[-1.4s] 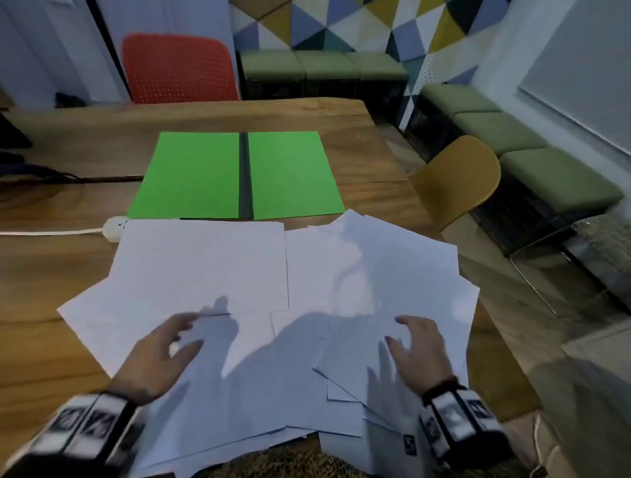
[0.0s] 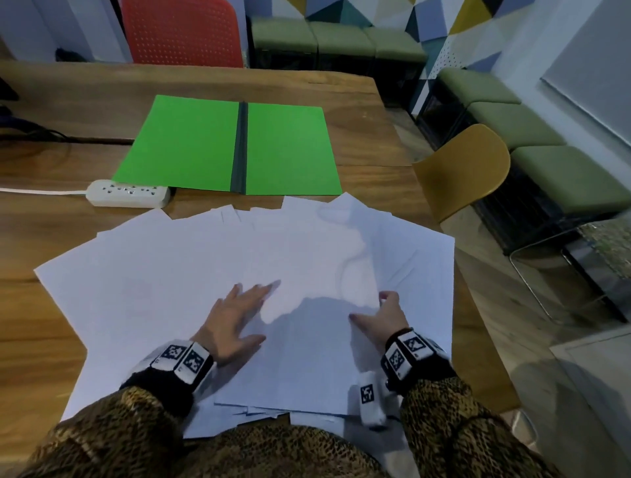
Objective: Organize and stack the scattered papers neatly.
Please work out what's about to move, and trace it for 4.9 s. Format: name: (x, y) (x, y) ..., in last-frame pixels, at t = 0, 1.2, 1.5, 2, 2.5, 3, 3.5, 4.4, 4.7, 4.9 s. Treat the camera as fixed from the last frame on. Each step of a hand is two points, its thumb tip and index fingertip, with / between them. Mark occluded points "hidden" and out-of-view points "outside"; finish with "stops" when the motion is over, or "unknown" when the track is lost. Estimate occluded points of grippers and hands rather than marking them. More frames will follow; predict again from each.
stack of white paper sheets: (296, 315) (268, 315) (267, 303) (275, 307) (271, 301) (255, 301) (247, 303) (257, 314) (266, 314) (268, 314)
left hand: (269, 333)/(275, 281) (204, 326)/(202, 308) (193, 313)/(192, 300) (210, 284)/(187, 273) (178, 296)/(134, 278) (187, 284)/(183, 282) (172, 304)/(182, 293) (206, 313)/(202, 298) (204, 322)/(201, 298) (210, 320)/(208, 304)
right hand: (352, 308)/(377, 294) (356, 292)/(386, 297) (346, 291)/(356, 287) (325, 319)/(331, 299) (323, 319)/(324, 306) (305, 314)/(309, 299) (309, 292)/(315, 272) (337, 324)/(362, 295) (374, 306)/(407, 298) (351, 319)/(359, 318)

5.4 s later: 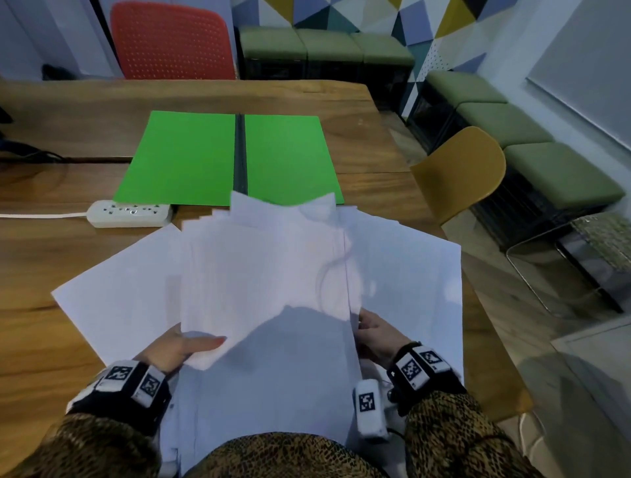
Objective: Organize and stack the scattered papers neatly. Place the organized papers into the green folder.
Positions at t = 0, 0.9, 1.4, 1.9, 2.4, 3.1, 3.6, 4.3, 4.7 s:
stack of white paper sheets: (268, 320) (282, 320) (274, 311) (297, 321) (274, 318) (253, 294) (274, 255) (287, 327) (295, 314)
left hand: (234, 338)/(231, 339) (227, 338)/(221, 350) (230, 334)/(230, 349) (259, 314)/(248, 308) (167, 333)/(100, 335) (148, 258)/(140, 250) (198, 211)/(193, 228) (243, 322)/(234, 283) (248, 294)/(205, 277)
right hand: (341, 335)/(329, 322) (379, 327)/(382, 303) (347, 322)/(352, 311) (350, 337)/(353, 325) (353, 330)/(357, 326) (350, 329)/(351, 326) (349, 333)/(351, 325) (378, 297)/(359, 315) (345, 333)/(344, 317)

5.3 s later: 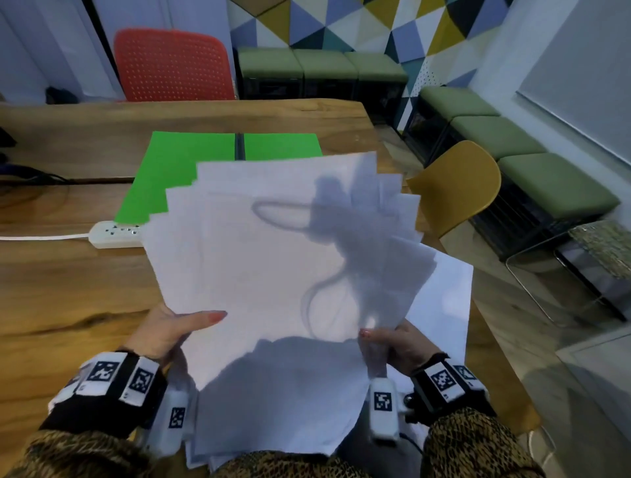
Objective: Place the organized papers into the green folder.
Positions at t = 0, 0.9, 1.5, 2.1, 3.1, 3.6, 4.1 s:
stack of white paper sheets: (281, 296) (260, 316) (259, 318) (278, 316) (271, 326) (262, 336) (269, 340)
left hand: (236, 316)/(227, 313) (209, 327)/(212, 322) (202, 333)/(209, 328) (206, 333)/(205, 340) unknown
right hand: (361, 337)/(355, 321) (430, 340)/(479, 346) (408, 338)/(420, 331) (422, 286)/(415, 271) (347, 328)/(348, 305) (327, 343)/(341, 320) (368, 336)/(374, 339)

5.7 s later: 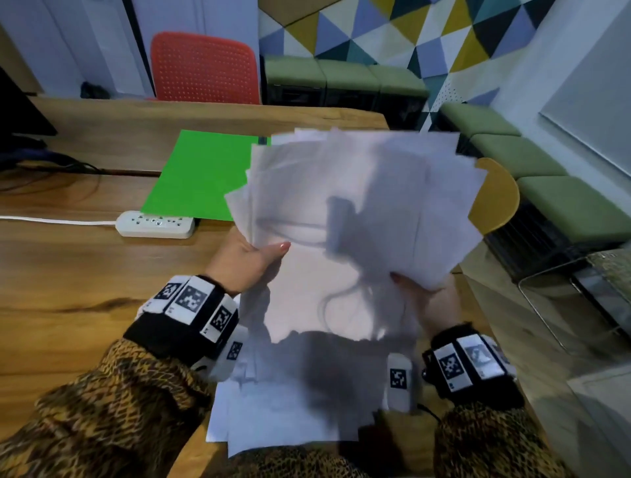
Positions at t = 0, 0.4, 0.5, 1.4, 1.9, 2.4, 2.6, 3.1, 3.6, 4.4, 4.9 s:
stack of white paper sheets: (335, 271) (343, 262) (345, 259) (366, 233) (394, 227) (403, 256) (389, 262) (359, 227) (364, 243) (345, 203) (337, 229)

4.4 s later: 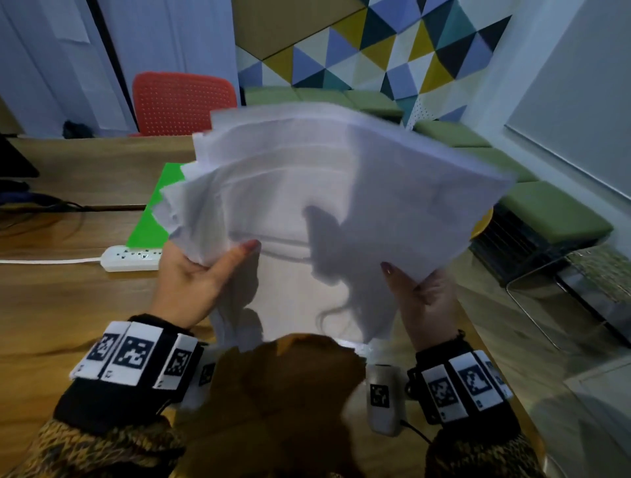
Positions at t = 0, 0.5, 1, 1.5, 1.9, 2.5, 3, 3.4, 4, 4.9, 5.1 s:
stack of white paper sheets: (320, 227) (317, 251) (315, 244) (302, 247) (299, 246) (304, 263) (303, 259) (301, 271) (308, 276) (313, 292) (318, 294)
left hand: (254, 246)/(244, 225) (263, 281)/(259, 270) (277, 290)/(262, 247) (251, 280)/(244, 233) (269, 283)/(251, 236) (256, 245)/(208, 144) (254, 262)/(241, 178) (246, 255)/(240, 184) (262, 288)/(251, 271) (272, 313)/(260, 229) (280, 306)/(259, 229)
right hand: (382, 267)/(389, 248) (371, 277)/(369, 274) (362, 274)/(370, 258) (371, 272)/(382, 238) (358, 271)/(372, 239) (375, 244)/(397, 183) (378, 246)/(402, 195) (384, 253)/(385, 205) (366, 297)/(374, 277) (456, 215)/(449, 193) (439, 223)/(455, 199)

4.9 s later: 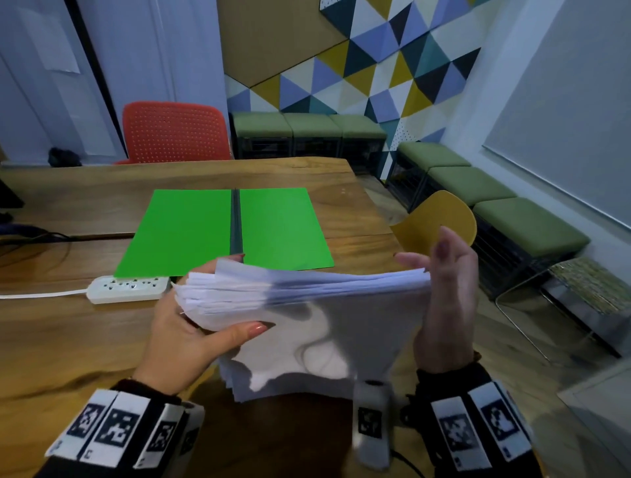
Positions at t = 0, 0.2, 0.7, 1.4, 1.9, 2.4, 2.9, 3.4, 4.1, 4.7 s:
stack of white paper sheets: (308, 325) (313, 326) (303, 316) (294, 304) (289, 297) (287, 308) (290, 303) (298, 302) (306, 297) (288, 337)
left hand: (268, 349)/(254, 264) (276, 341)/(253, 263) (252, 289)/(253, 295) (253, 335)/(235, 268) (259, 310)/(184, 230) (241, 292)/(210, 235) (244, 309)/(198, 237) (252, 311)/(250, 308) (172, 334)/(190, 287) (203, 343)/(197, 325)
right hand: (441, 249)/(434, 223) (425, 252)/(439, 228) (350, 306)/(375, 269) (354, 316)/(375, 273) (349, 304)/(379, 251) (354, 294)/(373, 240) (349, 291)/(411, 237) (350, 304)/(353, 287) (386, 344)/(387, 326) (361, 350)/(373, 336)

